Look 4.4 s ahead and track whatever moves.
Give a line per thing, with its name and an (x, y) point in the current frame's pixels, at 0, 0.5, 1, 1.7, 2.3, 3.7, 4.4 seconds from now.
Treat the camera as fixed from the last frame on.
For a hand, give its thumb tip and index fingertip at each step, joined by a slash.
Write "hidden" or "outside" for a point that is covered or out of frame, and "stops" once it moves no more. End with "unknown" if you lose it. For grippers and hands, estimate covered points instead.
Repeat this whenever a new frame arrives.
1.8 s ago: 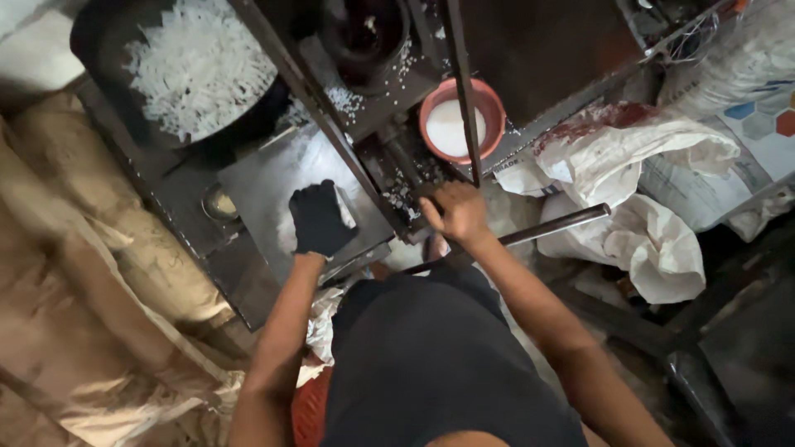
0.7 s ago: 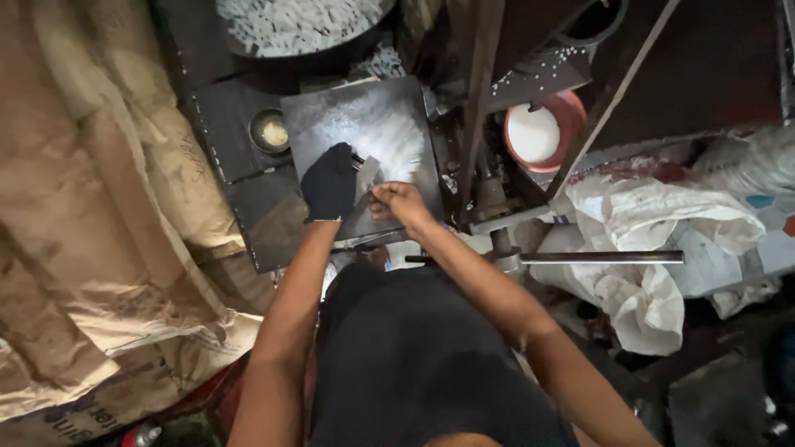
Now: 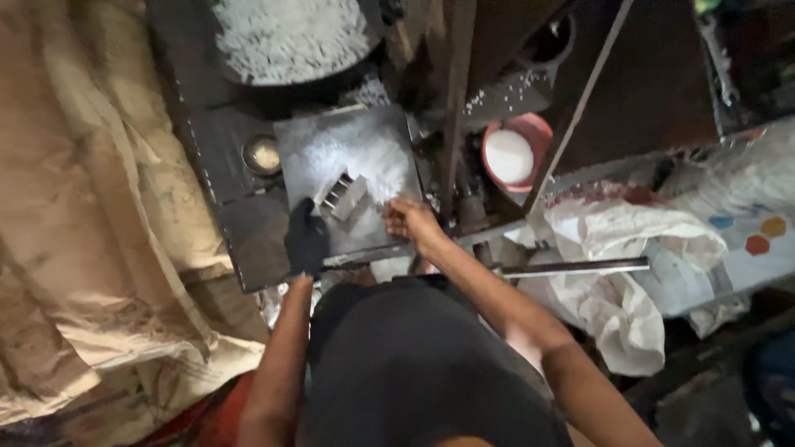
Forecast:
steel mold block with guide pins: (344, 196) (340, 204) (349, 198) (336, 200) (336, 200) (428, 129) hidden
left hand: (318, 219)/(308, 200) (361, 221)/(316, 198) (362, 228)/(349, 227) (419, 154)/(416, 144) (333, 238)/(316, 224) (424, 140)/(403, 122) (440, 134)/(431, 121)
right hand: (393, 199)/(386, 203) (351, 189)/(331, 177) (382, 218)/(378, 207) (485, 192)/(488, 195) (363, 215)/(384, 183) (488, 191)/(491, 185) (491, 189)/(494, 184)

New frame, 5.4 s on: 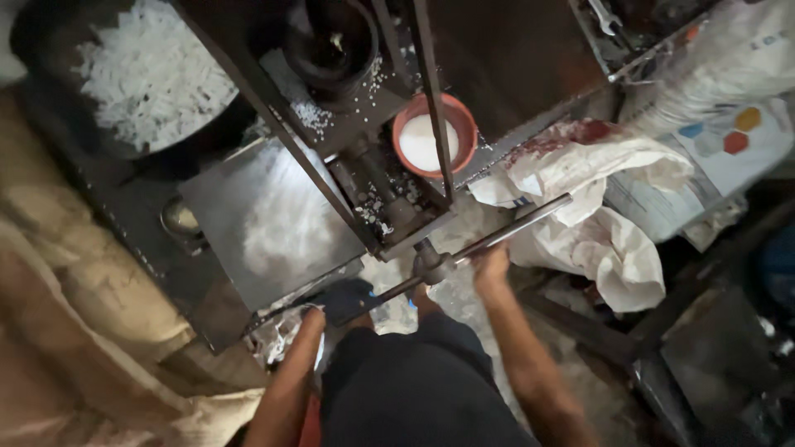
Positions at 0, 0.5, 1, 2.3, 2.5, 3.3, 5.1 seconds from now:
left hand: (371, 298)/(373, 290) (349, 313)/(346, 313) (365, 236)/(359, 224) (362, 202)/(370, 207) (360, 202)/(370, 204) (360, 200)/(369, 205) (357, 199)/(363, 196)
right hand: (506, 230)/(485, 225) (547, 169)/(526, 179) (543, 156)/(533, 171) outside outside outside outside

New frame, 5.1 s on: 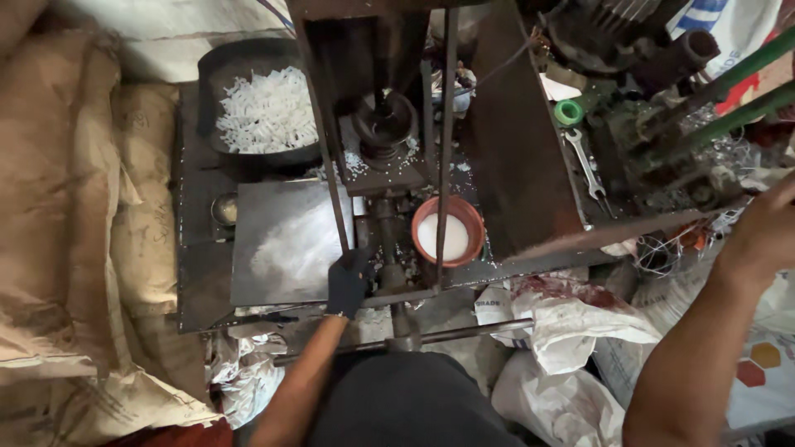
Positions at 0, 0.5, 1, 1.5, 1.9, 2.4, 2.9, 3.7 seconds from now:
handful of white plastic granules: hidden hidden hidden (469, 232) (498, 195) (430, 112) hidden hidden
left hand: (364, 257)/(370, 257) (369, 254)/(371, 253) (369, 253)/(372, 251) (369, 255)/(375, 254) (369, 262)/(376, 258) (371, 265)/(373, 265) (379, 265)/(380, 264) (367, 267)/(371, 263)
right hand: (786, 179)/(785, 186) (438, 226)/(441, 227) (433, 236)/(435, 237) (472, 213)/(472, 222) (505, 169)/(504, 188) (467, 74)/(445, 93) (456, 54)/(433, 72) (468, 235)/(466, 218)

